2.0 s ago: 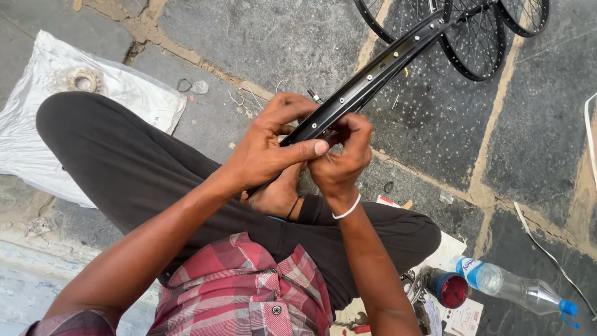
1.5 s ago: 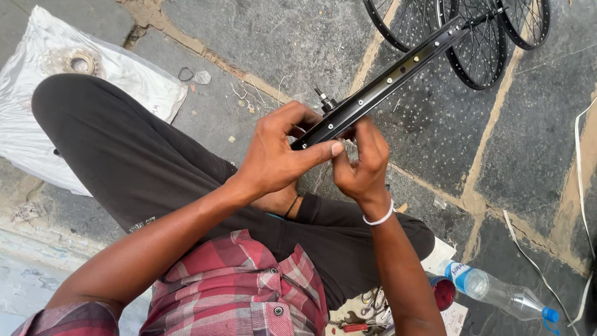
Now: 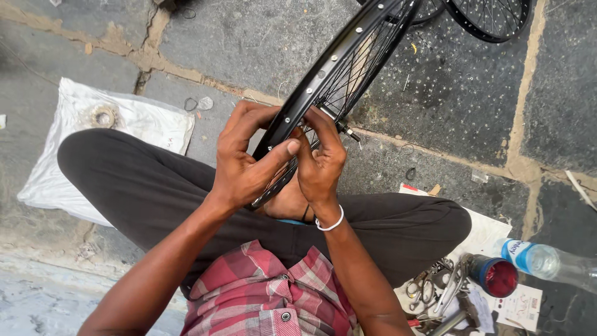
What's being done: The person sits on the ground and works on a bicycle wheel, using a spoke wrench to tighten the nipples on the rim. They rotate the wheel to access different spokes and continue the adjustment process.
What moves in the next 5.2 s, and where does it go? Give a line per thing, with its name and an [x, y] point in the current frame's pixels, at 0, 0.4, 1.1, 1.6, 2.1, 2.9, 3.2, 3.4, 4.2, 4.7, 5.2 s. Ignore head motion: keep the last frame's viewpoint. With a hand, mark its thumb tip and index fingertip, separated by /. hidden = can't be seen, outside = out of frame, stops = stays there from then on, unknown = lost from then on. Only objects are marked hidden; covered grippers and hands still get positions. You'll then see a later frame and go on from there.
black spoked bicycle wheel: [334, 84] [337, 80] [336, 80] [331, 75] [335, 65] [332, 67] [338, 59] [331, 73] [332, 71] [327, 77] [334, 81]
small metal spoke wrench: [303, 126] [308, 131] [317, 142] [312, 134] [333, 111] [311, 131] [310, 128] hidden hidden hidden [310, 139]
left hand: [296, 143]/[283, 104] [294, 135]/[283, 107] [304, 143]/[302, 107] [300, 138]/[285, 105] [311, 113]/[300, 78] [296, 138]/[287, 105] [300, 140]/[284, 112] [297, 148]/[293, 115] [310, 126]/[294, 100] [292, 154]/[270, 123] [297, 157]/[277, 128]
right hand: [294, 131]/[305, 108] [295, 128]/[304, 107] [295, 130]/[317, 124] [290, 116]/[308, 108] [323, 124]/[334, 110] [299, 134]/[305, 106] [292, 118]/[308, 105] [291, 144]/[301, 126] [311, 137]/[311, 127] [298, 154]/[284, 117] [283, 141]/[299, 125]

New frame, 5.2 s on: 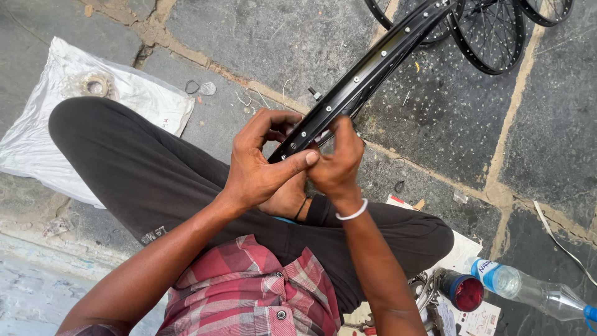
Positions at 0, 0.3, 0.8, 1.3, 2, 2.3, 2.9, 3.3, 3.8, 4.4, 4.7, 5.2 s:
black spoked bicycle wheel: [359, 84] [357, 79] [355, 78] [360, 85] [355, 85] [361, 84] [364, 72] [359, 76] [355, 75] [360, 76] [366, 74] [372, 82]
left hand: [313, 155]/[296, 122] [310, 154]/[305, 123] [311, 152]/[303, 113] [316, 150]/[305, 119] [313, 151]/[300, 115] [316, 157]/[306, 124] [337, 138]/[329, 93] [319, 145]/[307, 105] [314, 142]/[294, 127] [314, 151]/[294, 128] [317, 146]/[311, 113] [326, 150]/[321, 116]
right hand: [297, 137]/[315, 122] [301, 146]/[315, 131] [301, 141]/[311, 122] [297, 147]/[318, 134] [304, 149]/[319, 131] [319, 141]/[313, 109] [332, 131]/[331, 134] [324, 136]/[327, 112] [324, 135]/[321, 127] [324, 131]/[317, 119] [310, 125]/[328, 122] [314, 146]/[336, 132]

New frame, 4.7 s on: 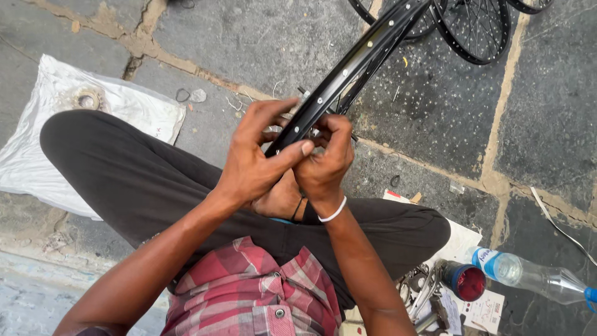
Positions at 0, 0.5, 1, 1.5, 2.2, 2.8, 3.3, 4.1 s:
black spoked bicycle wheel: [347, 79] [353, 87] [346, 81] [344, 93] [350, 75] [340, 79] [338, 87] [344, 82]
small metal spoke wrench: [315, 133] hidden hidden hidden hidden [303, 142] [307, 141] [313, 140]
left hand: [304, 152]/[297, 119] [313, 154]/[306, 122] [310, 151]/[298, 122] [310, 159]/[296, 138] [325, 135]/[313, 91] [299, 145]/[280, 118] [299, 149]/[275, 118] [300, 153]/[294, 116]
right hand: [297, 131]/[315, 127] [302, 151]/[323, 136] [304, 131]/[321, 123] [307, 159]/[303, 125] [332, 135]/[334, 125] [302, 148]/[305, 114] [302, 132]/[297, 118] [294, 130]/[312, 130]

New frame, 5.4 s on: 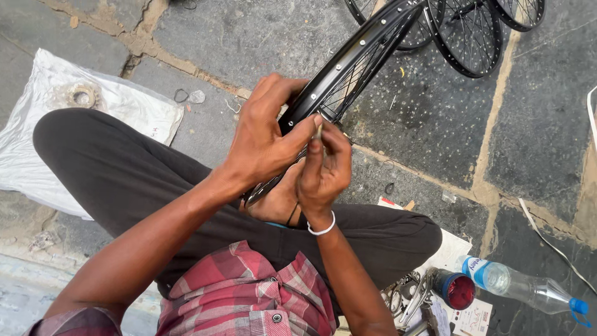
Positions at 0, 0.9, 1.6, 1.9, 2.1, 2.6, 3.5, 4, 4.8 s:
black spoked bicycle wheel: [347, 79] [356, 85] [353, 83] [357, 87] [355, 90] [362, 85] [367, 83] [363, 84] [369, 85]
small metal spoke wrench: [318, 131] hidden [315, 141] [321, 144] hidden hidden [331, 140] hidden hidden
left hand: [319, 124]/[309, 87] [311, 156]/[300, 128] [307, 155]/[304, 124] [313, 156]/[297, 124] [314, 160]/[312, 127] [317, 154]/[311, 120] [320, 155]/[313, 120] [319, 146]/[302, 108] [323, 154]/[318, 114]
right hand: [318, 145]/[325, 133] [297, 147]/[317, 134] [300, 144]/[322, 124] [308, 134]/[327, 129] [307, 151]/[322, 136] [297, 158]/[322, 146] [327, 143]/[332, 121] [306, 137]/[327, 120] [321, 140]/[335, 119]

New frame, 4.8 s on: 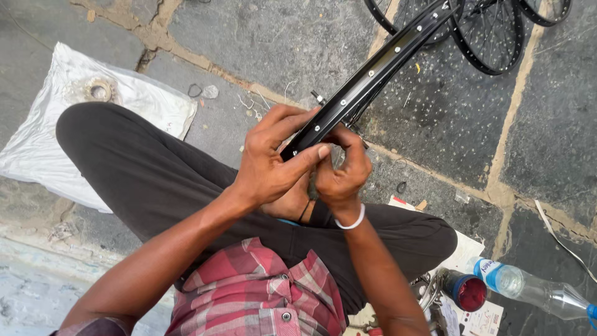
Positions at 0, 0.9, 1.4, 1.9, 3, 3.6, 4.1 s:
left hand: [325, 152]/[319, 112] [328, 129]/[322, 99] [320, 154]/[305, 129] [321, 155]/[324, 119] [324, 155]/[311, 130] [319, 150]/[318, 112] [329, 139]/[312, 110]
right hand: [322, 138]/[335, 117] [335, 132]/[348, 118] [321, 150]/[322, 120] [317, 144]/[330, 129] [318, 146]/[322, 118] [306, 149]/[327, 128] [331, 132]/[337, 107]

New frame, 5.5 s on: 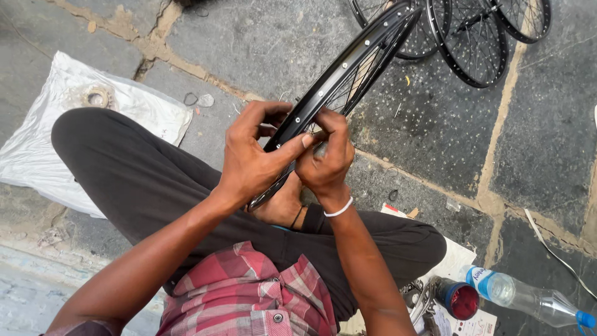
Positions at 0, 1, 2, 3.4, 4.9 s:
black spoked bicycle wheel: [338, 93] [343, 85] [334, 92] [330, 91] [327, 83]
left hand: [305, 142]/[290, 113] [307, 148]/[299, 120] [296, 168]/[277, 142] [300, 155]/[286, 123] [306, 129]/[293, 93]
right hand: [302, 130]/[318, 121] [314, 140]/[324, 127] [289, 151]/[295, 134] [283, 153]/[291, 136] [313, 143]/[324, 132]

